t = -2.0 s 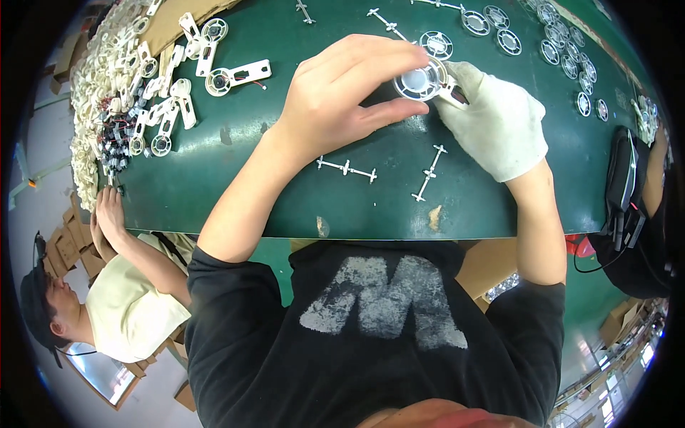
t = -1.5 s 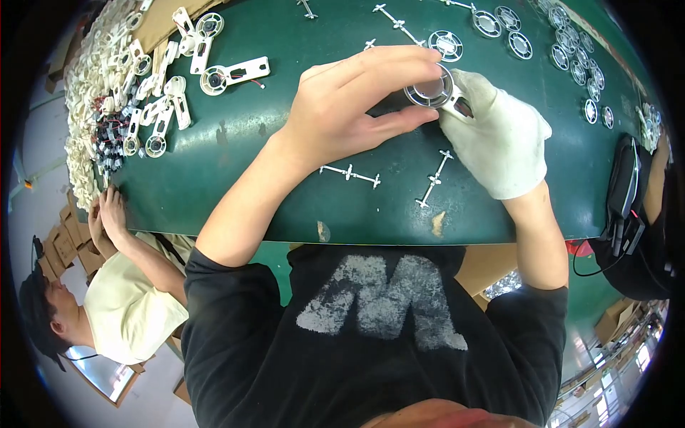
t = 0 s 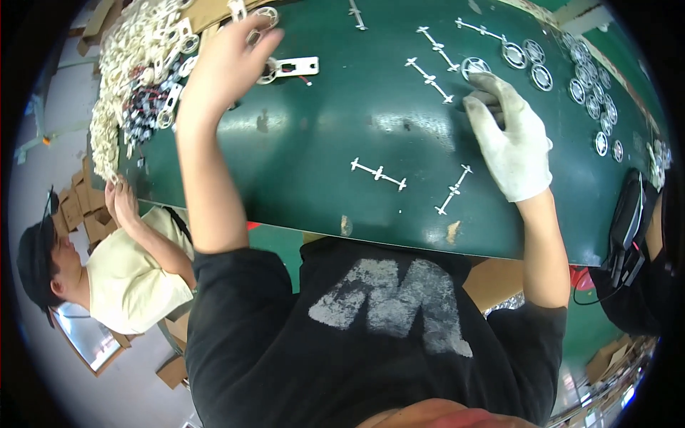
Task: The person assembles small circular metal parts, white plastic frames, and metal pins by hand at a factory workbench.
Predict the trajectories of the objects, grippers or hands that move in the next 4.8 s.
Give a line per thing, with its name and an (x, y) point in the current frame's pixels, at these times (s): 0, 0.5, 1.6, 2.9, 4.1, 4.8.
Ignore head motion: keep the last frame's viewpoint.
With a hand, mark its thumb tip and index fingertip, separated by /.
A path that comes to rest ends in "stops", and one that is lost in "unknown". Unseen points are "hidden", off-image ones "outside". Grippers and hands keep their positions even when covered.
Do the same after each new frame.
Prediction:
white plastic fan frame: (289, 67) (465, 80) (496, 106) hidden hidden hidden
round silver grille: (475, 68) (475, 68) (472, 89) hidden hidden hidden
white plastic fan frame: (263, 19) (263, 19) (263, 19) (263, 19) (358, 62) (533, 67)
left hand: (279, 37)/(269, 26) (424, 81)/(411, 73) (472, 112)/(490, 73) outside (324, 44)/(340, 31) (478, 63)/(491, 32)
right hand: (470, 104)/(474, 80) (480, 100)/(495, 55) (477, 104)/(483, 82) (507, 83)/(520, 55) (473, 104)/(476, 79) (523, 61)/(524, 59)

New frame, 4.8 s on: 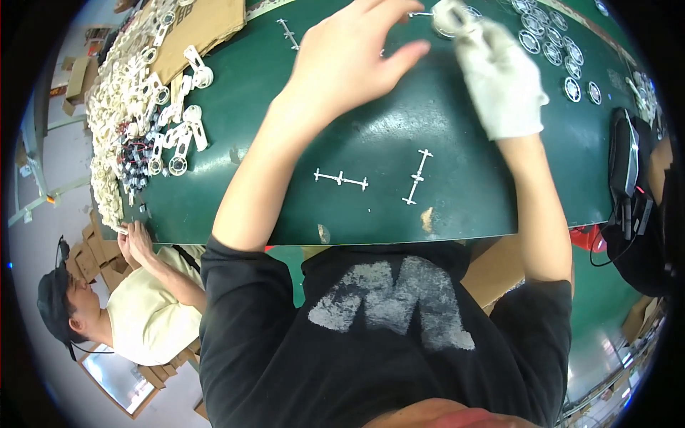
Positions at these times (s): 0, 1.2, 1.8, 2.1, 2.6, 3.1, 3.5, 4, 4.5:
white plastic fan frame: (463, 31) (435, 74) (442, 89) (423, 89) (416, 90) (414, 78) hidden hidden hidden
round silver grille: hidden (413, 66) (427, 98) (414, 97) (405, 99) (400, 81) hidden hidden hidden
white plastic fan frame: (198, 66) (198, 66) (198, 66) (198, 66) (198, 66) (198, 66) (198, 66) (230, 43) (546, 20)
left hand: (414, 47)/(417, 12) (414, 88)/(417, 45) (421, 114)/(437, 65) (428, 106)/(436, 71) (424, 110)/(435, 80) (420, 81)/(432, 62) outside (242, 65)/(228, 54) (486, 73)/(478, 44)
right hand: (460, 29)/(466, 28) (432, 78)/(436, 55) (420, 112)/(422, 104) (416, 108)/(424, 92) (409, 114)/(407, 91) (405, 99)/(415, 92) (430, 75)/(434, 41) (412, 86)/(393, 54) (523, 3)/(527, 14)

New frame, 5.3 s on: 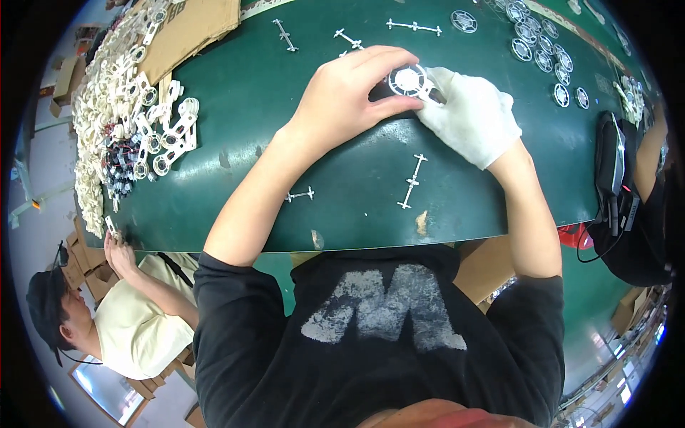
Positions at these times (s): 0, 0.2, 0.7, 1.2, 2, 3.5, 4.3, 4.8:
white plastic fan frame: (426, 90) (425, 97) (427, 105) (409, 96) hidden hidden hidden hidden
round silver grille: (407, 79) (406, 86) (406, 100) (406, 110) hidden hidden hidden hidden
white plastic fan frame: hidden hidden hidden hidden hidden (419, 70) (425, 74) (412, 104)
round silver grille: (463, 21) (463, 21) (463, 21) (463, 21) (463, 21) (463, 21) (412, 52) (386, 88)
left hand: (412, 101)/(412, 62) (419, 109)/(412, 68) (414, 122)/(411, 74) (418, 119)/(432, 81) (201, 38)/(183, 27) (407, 79)/(416, 31) (416, 76)/(424, 9) (391, 114)/(389, 62)
right hand: (426, 99)/(429, 86) (423, 108)/(418, 90) (429, 123)/(416, 128) (395, 130)/(397, 117) (435, 83)/(435, 54) (409, 88)/(412, 70) (418, 84)/(422, 67) (406, 113)/(408, 84)

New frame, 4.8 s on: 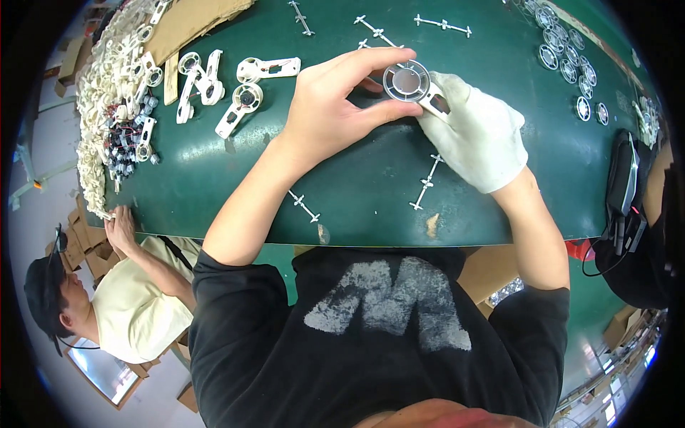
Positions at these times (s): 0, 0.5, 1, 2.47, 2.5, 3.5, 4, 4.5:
white plastic fan frame: (430, 98) (429, 98) (398, 49) hidden hidden hidden hidden hidden
round silver grille: (407, 80) (425, 111) (385, 34) hidden hidden hidden hidden hidden
white plastic fan frame: hidden hidden hidden (341, 43) (362, 48) (473, 64) (463, 112) (466, 125)
round silver grille: hidden hidden hidden hidden hidden (433, 74) (437, 97) (438, 117)
left hand: (408, 107)/(411, 54) (428, 133)/(437, 83) (398, 14)/(393, 26) (321, 60)/(317, 26) (339, 61)/(338, 22) (427, 73)/(437, 54) (429, 116)/(440, 61) (422, 137)/(453, 89)
right hand: (424, 108)/(428, 78) (406, 123)/(406, 106) (422, 77)/(432, 62) (455, 60)/(452, 13) (458, 63)/(450, 8) (474, 79)/(465, 78) (460, 113)/(454, 134) (454, 135)/(450, 119)

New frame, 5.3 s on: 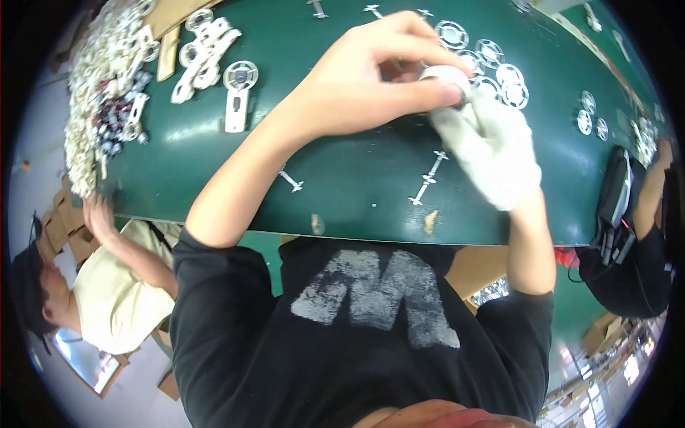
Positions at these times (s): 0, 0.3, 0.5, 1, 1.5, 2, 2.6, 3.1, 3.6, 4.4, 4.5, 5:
white plastic fan frame: (449, 81) (473, 91) (442, 7) hidden hidden hidden hidden hidden hidden hidden hidden hidden
round silver grille: (439, 85) (461, 93) outside hidden hidden hidden hidden hidden hidden hidden hidden hidden
white plastic fan frame: (238, 94) (238, 94) (238, 94) (238, 94) (454, 88) (523, 64) (469, 107) (460, 117) (448, 105) hidden hidden hidden
round silver grille: (460, 98) (460, 98) (460, 98) (460, 98) (456, 89) (453, 81) (449, 85) (436, 107) (433, 108) hidden hidden hidden
white plastic fan frame: hidden hidden hidden hidden (197, 68) (197, 68) (197, 68) (197, 68) (197, 68) (191, 73) (190, 74) (440, 107)
left hand: (451, 102)/(465, 75) (485, 116)/(499, 91) outside (261, 55)/(231, 44) (465, 81)/(414, 52) (446, 100)/(469, 56) (443, 113)/(451, 84) (436, 135)/(455, 87) (455, 113)/(466, 99) (191, 66)/(176, 51) (195, 95)/(184, 78) (403, 105)/(452, 58)
right hand: (429, 114)/(432, 101) (452, 113)/(456, 87) (475, 74)/(496, 44) (470, 85)/(474, 54) (430, 112)/(449, 68) (499, 67)/(503, 56) (452, 117)/(446, 94) (448, 133)/(437, 132) (418, 123)/(424, 116) (469, 88)/(467, 65) (461, 91)/(455, 67) (419, 127)/(429, 80)

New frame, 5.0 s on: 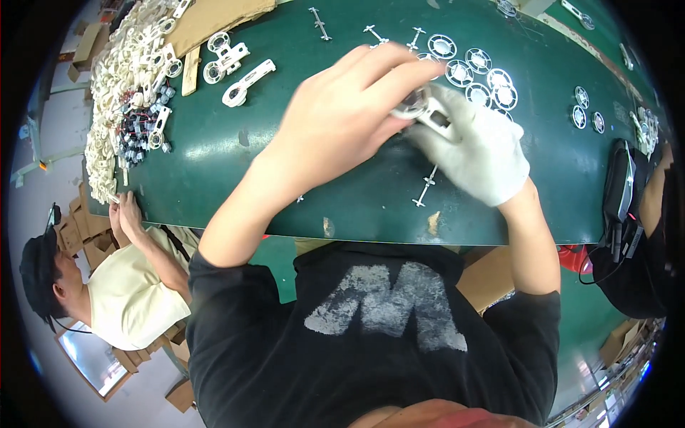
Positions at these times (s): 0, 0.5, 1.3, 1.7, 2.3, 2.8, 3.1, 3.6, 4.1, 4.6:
white plastic fan frame: (428, 111) (484, 61) (453, 104) (454, 123) (439, 110) (449, 131) (440, 133) (452, 127) (433, 116) (399, 48)
round silver grille: (426, 61) (427, 72) (427, 88) (427, 99) (426, 114) (427, 117) (423, 114) (431, 115) (425, 123) (363, 37)
left hand: (399, 115)/(434, 66) (414, 64)/(408, 50) (428, 113)/(439, 66) (417, 141)/(445, 99) (436, 128)/(455, 99) (418, 146)/(446, 93) (437, 152)/(437, 93) (420, 142)/(447, 83) (442, 134)/(457, 101) (360, 21)/(371, 24)
right hand: (415, 134)/(422, 91) (473, 74)/(487, 57) (441, 117)/(446, 104) (429, 138)/(433, 128) (422, 128)/(418, 105) (426, 143)/(413, 134) (423, 156)/(410, 148) (422, 134)/(416, 147) (420, 138)/(428, 115) (434, 102)/(456, 58)

